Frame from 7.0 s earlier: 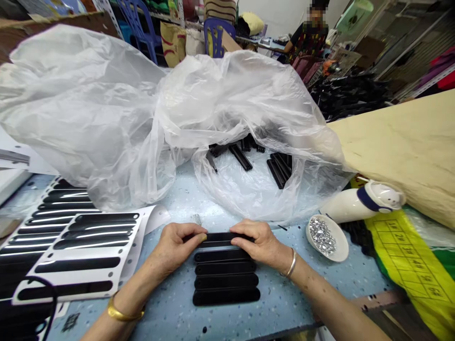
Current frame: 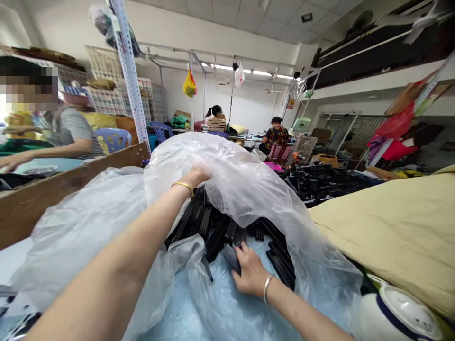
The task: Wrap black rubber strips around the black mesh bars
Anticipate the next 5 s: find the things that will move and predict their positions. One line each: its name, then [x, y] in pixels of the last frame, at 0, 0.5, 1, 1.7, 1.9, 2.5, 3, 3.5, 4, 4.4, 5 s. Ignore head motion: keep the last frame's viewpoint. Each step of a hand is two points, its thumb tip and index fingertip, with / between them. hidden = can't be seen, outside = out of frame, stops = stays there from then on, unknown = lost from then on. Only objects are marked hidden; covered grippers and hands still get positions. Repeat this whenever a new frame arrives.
black mesh bar: hidden [229, 309] [229, 309] [229, 309] outside outside hidden hidden hidden hidden outside
black mesh bar: hidden hidden [251, 331] outside outside outside outside outside outside outside outside
black mesh bar: hidden [231, 289] [231, 289] [231, 289] [231, 289] [231, 289] outside outside outside outside outside

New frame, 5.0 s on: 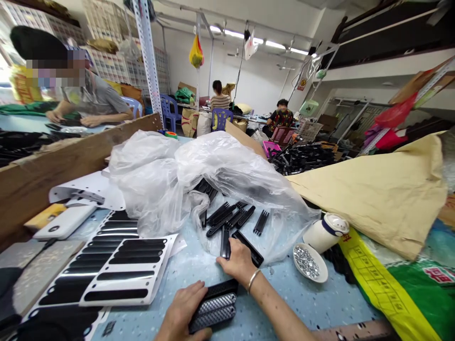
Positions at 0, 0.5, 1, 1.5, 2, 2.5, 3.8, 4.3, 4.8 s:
black mesh bar: [212, 319] [213, 318] [211, 327] [211, 327] [211, 327] [211, 327] hidden hidden [227, 321]
black mesh bar: [213, 305] [215, 304] [211, 312] [211, 312] [211, 312] [211, 312] hidden hidden [229, 307]
black mesh bar: [215, 291] [218, 290] [210, 297] [215, 289] [214, 292] [211, 296] hidden hidden [229, 295]
black mesh bar: [225, 242] [230, 254] [214, 267] [217, 266] [217, 274] [214, 283] [218, 276] [223, 281] [230, 278]
left hand: [200, 323]/[207, 289] [197, 326]/[213, 289] [196, 303]/[202, 291] [201, 271]/[203, 254] [191, 294]/[202, 283] [191, 291]/[194, 284] [201, 284]/[209, 270] [207, 283]/[211, 269] [209, 278]/[210, 263]
right hand: [221, 258]/[226, 244] [242, 266]/[234, 259] [235, 272]/[223, 257] [227, 269]/[233, 269] [234, 277]/[225, 269] [221, 286]/[219, 281] [227, 276]/[226, 271] unknown

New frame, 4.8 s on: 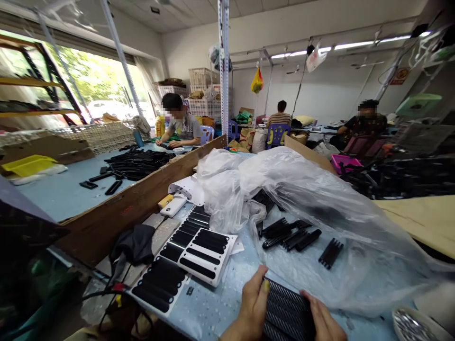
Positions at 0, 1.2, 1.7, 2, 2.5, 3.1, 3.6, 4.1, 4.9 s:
black mesh bar: [284, 335] [283, 328] [289, 309] [285, 304] stops
black mesh bar: [287, 322] [284, 313] [289, 299] [285, 293] stops
black mesh bar: [287, 310] [284, 300] [289, 288] [285, 283] stops
black mesh bar: [288, 292] [285, 281] [289, 271] [286, 265] stops
pinch of small silver nuts: hidden hidden hidden hidden [414, 319] [429, 324] [281, 273] stops
left hand: [265, 281]/[266, 268] [267, 252]/[267, 239] [272, 276]/[272, 260] [272, 274]/[272, 253] [271, 264]/[270, 243] [265, 263]/[262, 246] [263, 267]/[273, 261] [268, 269]/[278, 268] [273, 263]/[280, 262]

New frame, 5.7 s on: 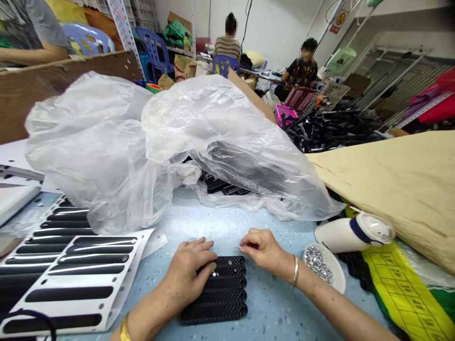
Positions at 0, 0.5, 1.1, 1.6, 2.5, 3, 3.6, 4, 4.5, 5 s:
left hand: [210, 263]/[219, 263] [204, 259]/[209, 264] [205, 256]/[206, 261] [199, 258]/[203, 263] [167, 283]/[194, 263] [167, 288]/[196, 261] [188, 275]/[199, 267] [192, 263]/[196, 270] [191, 261]/[198, 262] [191, 266]/[202, 260]
right hand: [240, 249]/[238, 252] [243, 259]/[237, 258] [250, 269]/[236, 259] [256, 271]/[241, 261] [258, 280]/[239, 264] [256, 281]/[239, 263] [256, 280]/[239, 262] [256, 275]/[240, 262] [258, 276]/[240, 261] [259, 281]/[240, 263]

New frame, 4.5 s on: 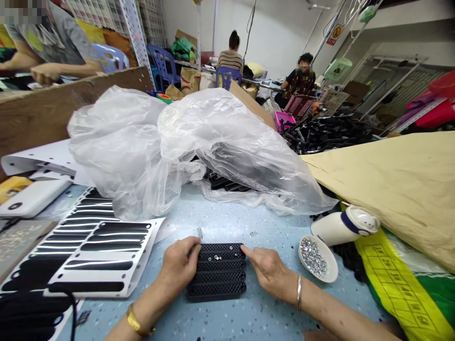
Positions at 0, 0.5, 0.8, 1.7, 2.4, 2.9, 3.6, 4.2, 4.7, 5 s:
left hand: [198, 244]/[203, 246] [197, 248]/[207, 244] [187, 260]/[204, 249] [182, 266]/[204, 250] [197, 267]/[216, 252] [191, 271]/[208, 255] [186, 278]/[207, 259] [187, 279]/[208, 260] [179, 279]/[201, 259] [178, 280]/[202, 259]
right hand: [256, 261]/[240, 248] [257, 265]/[240, 249] [258, 266]/[240, 249] [255, 264]/[240, 248] [239, 255]/[229, 251] [250, 264]/[235, 253] [255, 266]/[240, 253] [262, 276]/[243, 255] [257, 270]/[241, 256] [255, 267]/[240, 256]

